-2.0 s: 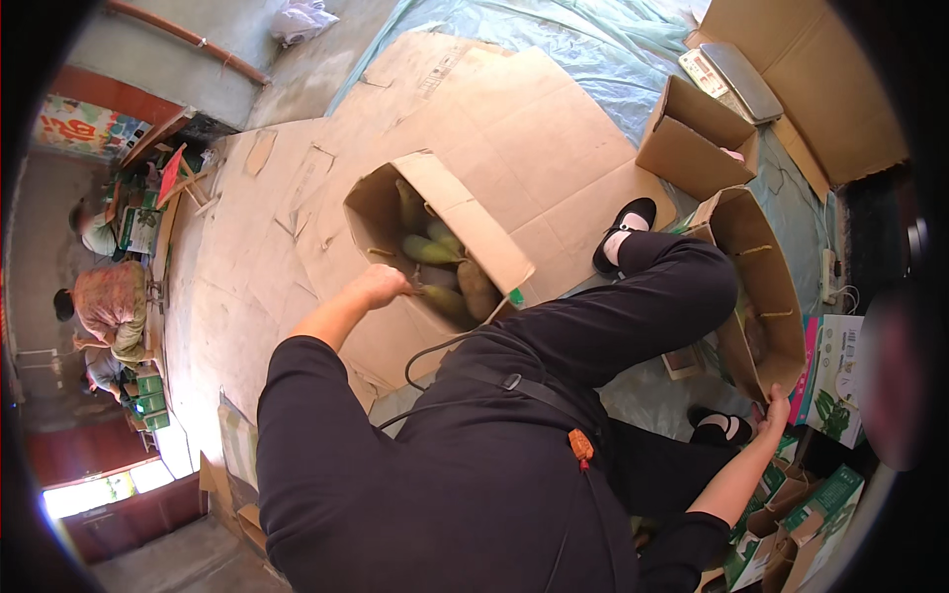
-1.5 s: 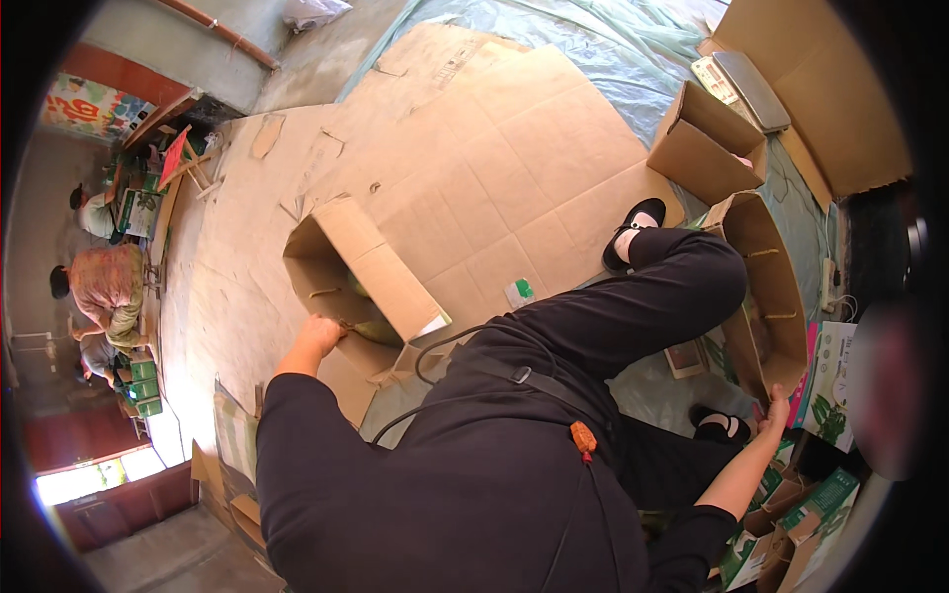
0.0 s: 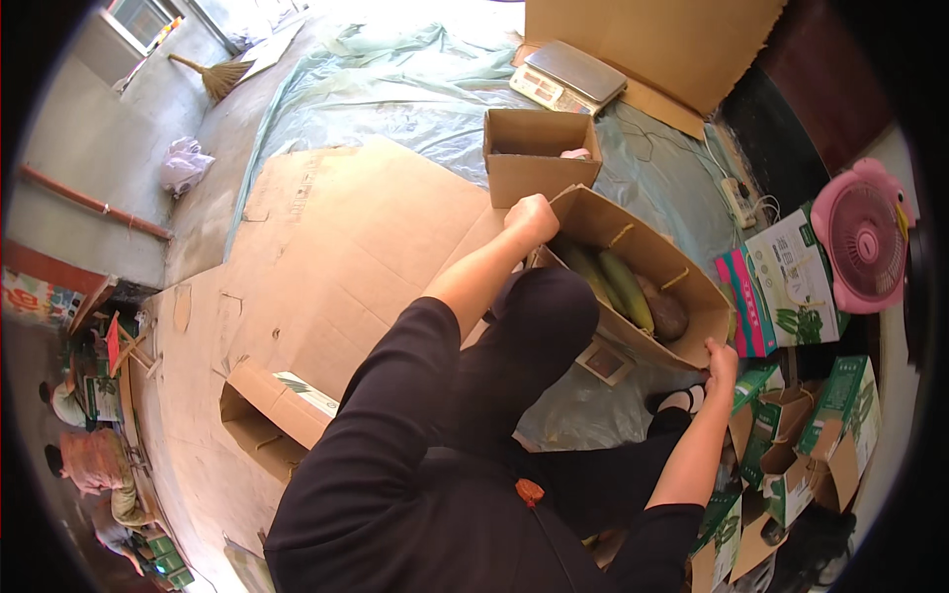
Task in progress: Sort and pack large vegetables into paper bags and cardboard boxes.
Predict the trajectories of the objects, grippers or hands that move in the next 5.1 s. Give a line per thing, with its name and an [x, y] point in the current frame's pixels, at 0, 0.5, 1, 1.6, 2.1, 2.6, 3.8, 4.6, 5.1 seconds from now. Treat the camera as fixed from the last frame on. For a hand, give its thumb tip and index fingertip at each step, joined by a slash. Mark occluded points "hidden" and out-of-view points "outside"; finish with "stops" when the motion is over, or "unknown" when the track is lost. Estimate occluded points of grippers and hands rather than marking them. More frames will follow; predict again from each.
open cardboard gift box with rope handles: [630, 282] [612, 242] [405, 223] [336, 385] [321, 382] [313, 377] hidden hidden hidden
green and white cardboard gift box: hidden hidden hidden hidden hidden hidden [727, 574] [714, 560] [705, 549]
left hand: [545, 221]/[541, 219] [503, 197]/[505, 196] [311, 227]/[307, 225] [259, 359]/[253, 359] [342, 441]/[351, 424] [315, 429]/[329, 427] [477, 444]/[497, 453] [496, 455]/[520, 471] [483, 442]/[506, 461]
right hand: [707, 338]/[705, 338] [714, 286]/[714, 285] [516, 221]/[515, 219] [404, 368]/[409, 367] [492, 243]/[485, 230] [690, 338]/[687, 331] [769, 476]/[776, 471] [695, 556]/[691, 552] [677, 562]/[678, 561]

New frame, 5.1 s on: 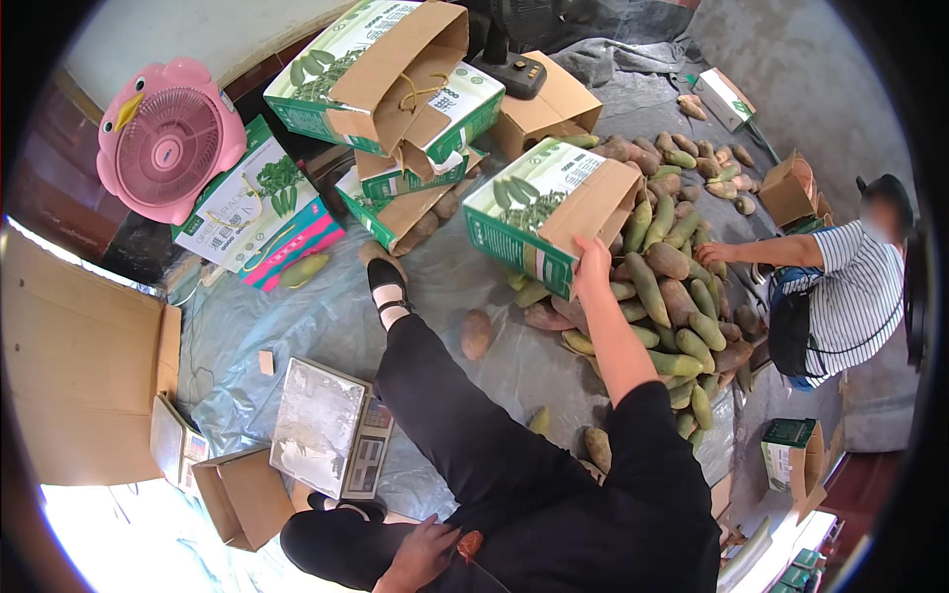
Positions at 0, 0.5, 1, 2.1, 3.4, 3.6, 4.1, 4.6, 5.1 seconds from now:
green and white cardboard gift box: [552, 212] [566, 261] [341, 158] [286, 445] [279, 437] [279, 437] [283, 433] [288, 439] [285, 446]
long brown radish: [571, 311] [571, 311] [571, 311] [571, 311] [578, 306] [575, 310] [485, 294] [266, 426] hidden
left hand: [451, 557]/[464, 537] [451, 542]/[461, 526] [455, 543]/[469, 523] [439, 555]/[453, 531] [336, 503]/[313, 478] [293, 495]/[269, 470] [312, 472]/[305, 471] [316, 475]/[308, 471] [314, 481]/[306, 472]
right hand: [579, 237]/[579, 231] [635, 255]/[637, 244] [625, 262]/[618, 203] [283, 428]/[276, 422] [585, 337]/[602, 323] [576, 326]/[584, 328] [511, 301]/[510, 297] [279, 424]/[293, 404] [297, 456]/[290, 442]

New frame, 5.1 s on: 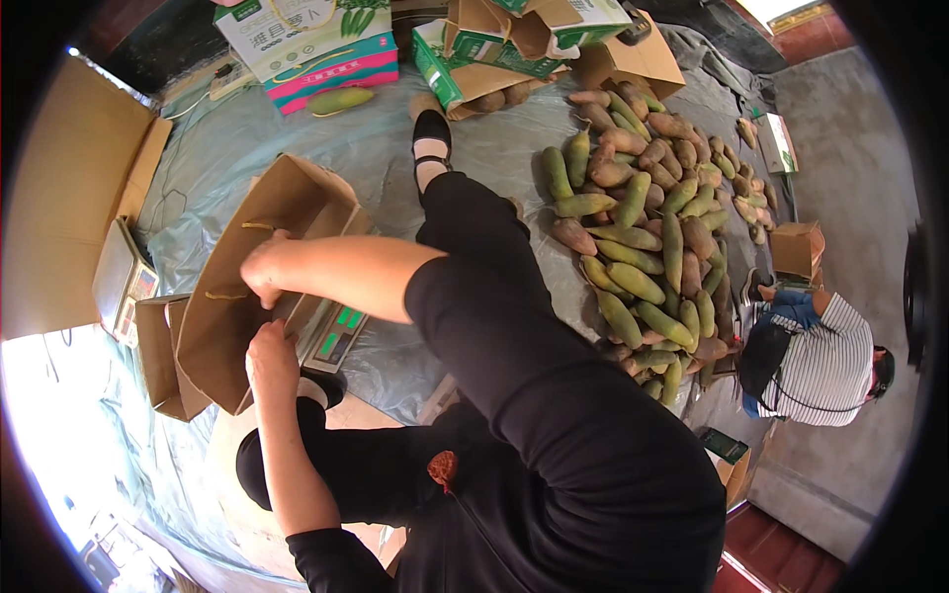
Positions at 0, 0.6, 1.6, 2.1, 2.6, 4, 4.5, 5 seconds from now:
green and white cardboard gift box: [267, 282] [275, 267] [273, 267] [273, 267] [274, 274] [275, 276] [268, 270] [272, 262]
long green radish: [633, 199] [633, 199] [639, 206] [587, 177] [320, 165] [313, 241] stops
round brown radish: [511, 219] [511, 219] [511, 219] [511, 219] [511, 219] [511, 219] [506, 214] [525, 186]
left hand: [294, 333]/[287, 320] [292, 325]/[284, 311] [287, 335]/[280, 325] [295, 334]/[293, 326] [295, 338]/[296, 328] [280, 346]/[266, 306] [275, 359]/[261, 344] [274, 352]/[265, 342]
right hand: [278, 298]/[271, 279] [591, 196]/[590, 195] [630, 214]/[627, 227] [607, 206]/[600, 206] [387, 157]/[375, 138] [541, 239]/[546, 240] [493, 223]/[529, 215] [514, 198]/[542, 179]

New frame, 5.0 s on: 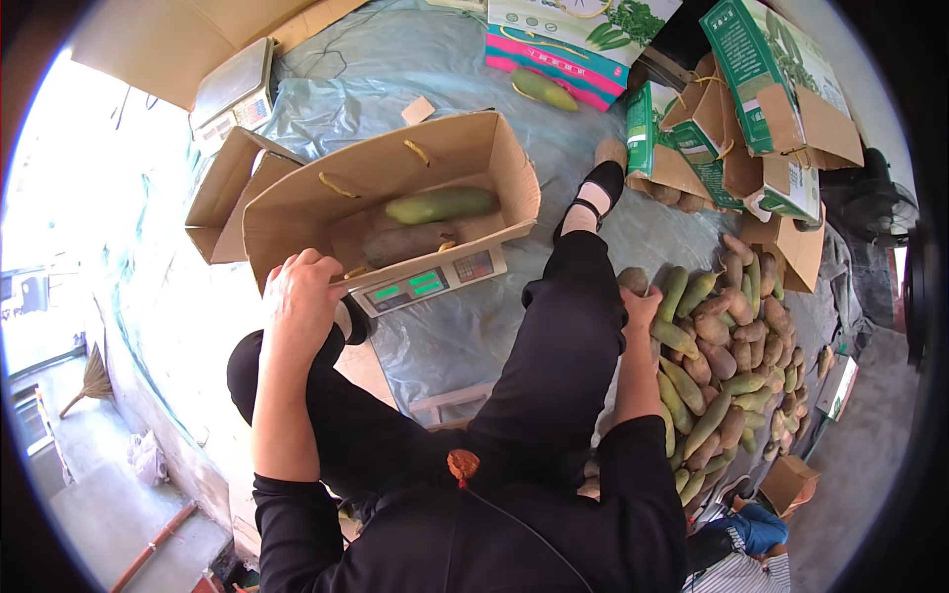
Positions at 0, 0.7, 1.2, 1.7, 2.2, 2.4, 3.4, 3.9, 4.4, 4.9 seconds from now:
green and white cardboard gift box: [391, 205] [369, 209] [388, 201] [386, 205] [382, 204] [383, 207] [389, 206] [388, 202] [380, 209] [387, 209]
round brown radish: [633, 282] [392, 174] [377, 200] [368, 217] stops
short reddish-brown radish: [644, 352] [644, 352] [644, 352] [644, 352] [640, 346] [637, 343] [605, 393] [632, 331] [532, 152] [345, 250]
left hand: [340, 289]/[336, 273] [332, 285]/[332, 285] [321, 283]/[322, 280] [327, 283]/[325, 274] [321, 291]/[315, 275] [323, 293]/[318, 277] [333, 299]/[329, 284] [327, 301]/[328, 283] [316, 310]/[316, 302] [317, 309]/[315, 302]
right hand: [619, 287]/[649, 285] [414, 205]/[392, 136] [332, 241]/[322, 199] [659, 273]/[664, 262] [640, 358]/[645, 358] [636, 351]/[652, 344] [603, 394]/[603, 385] [618, 342]/[646, 325] [520, 196]/[539, 109] [329, 228]/[331, 171]

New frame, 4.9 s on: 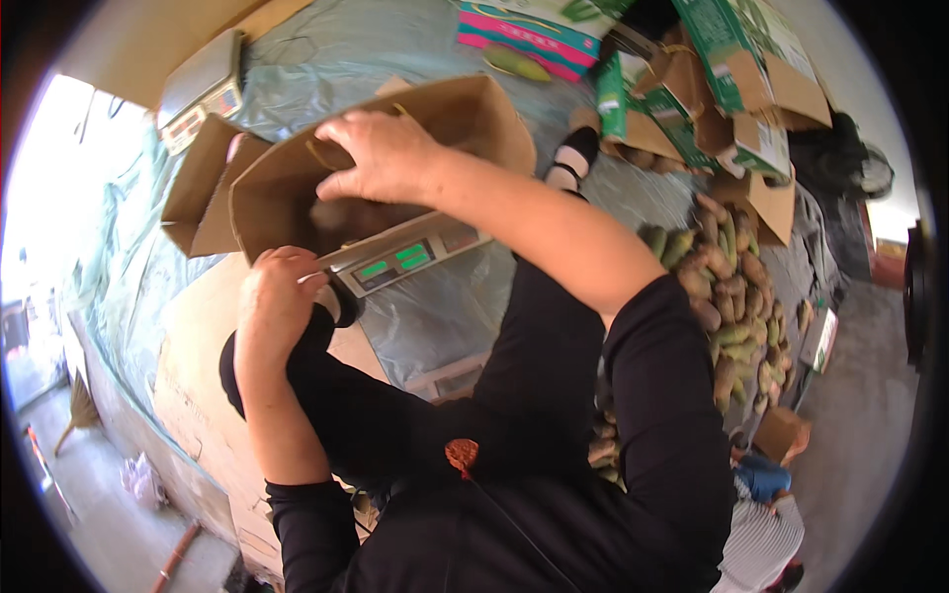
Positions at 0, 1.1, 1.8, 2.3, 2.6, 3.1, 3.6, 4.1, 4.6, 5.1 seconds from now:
green radish: [664, 303] [664, 303] [642, 305] [671, 169] [510, 90] [430, 180] stops
plump green radish: [627, 401] [627, 401] [627, 401] [627, 401] [627, 401] [627, 401] [627, 401] [627, 401] [618, 392] [641, 356]
left hand: [318, 278]/[315, 271] [298, 230]/[294, 232] [327, 223]/[320, 226] [342, 244]/[337, 240] [350, 256]/[349, 245] [323, 250]/[324, 235] [312, 226]/[309, 217] [308, 222]/[304, 219] [321, 235]/[314, 239] [321, 246]/[316, 239]
right hand: [329, 190]/[329, 134] [642, 323]/[640, 328] [634, 304]/[639, 309] [659, 187]/[679, 160] [521, 145]/[537, 77] [620, 169]/[628, 143] [650, 378]/[655, 379] [611, 422]/[629, 418] [605, 412]/[617, 409] [653, 368]/[643, 371]

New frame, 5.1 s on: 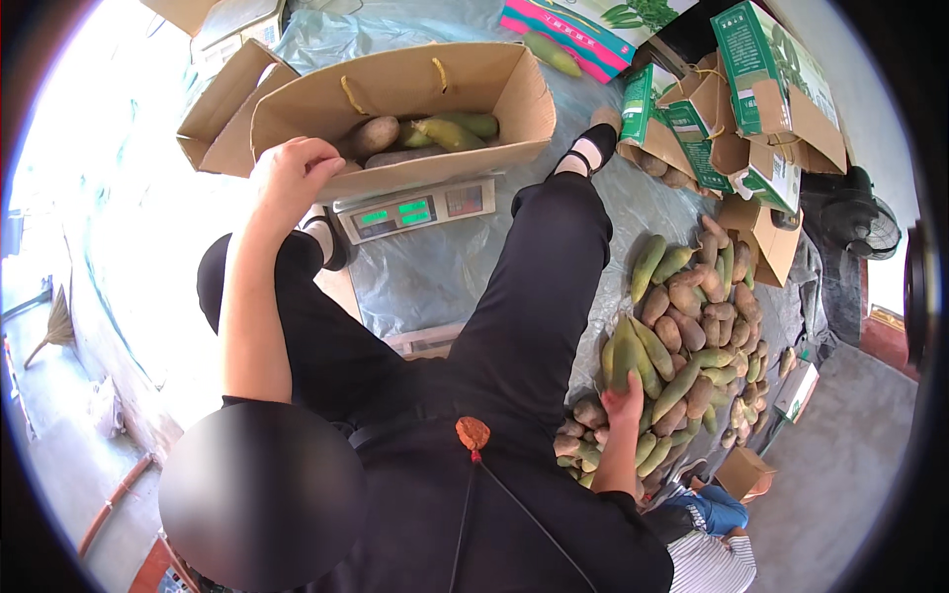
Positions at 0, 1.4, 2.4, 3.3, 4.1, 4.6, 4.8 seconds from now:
green and white cardboard gift box: [402, 122] [420, 130] [420, 130] [420, 130] [404, 125] stops
plump green radish: [624, 356] [374, 149] stops
long green radish with root tail: [654, 348] [654, 348] [654, 348] [654, 348] [650, 303] [680, 106] [606, 47]
left hand: [333, 164]/[330, 159] [337, 155]/[337, 147] [291, 134]/[296, 127] [328, 139]/[329, 132] [342, 160]/[341, 154] stops
right hand: [634, 373]/[623, 375] [642, 345]/[640, 344] [584, 389]/[588, 385] [611, 396]/[606, 393] [700, 333]/[701, 327] [844, 101]/[844, 82] outside

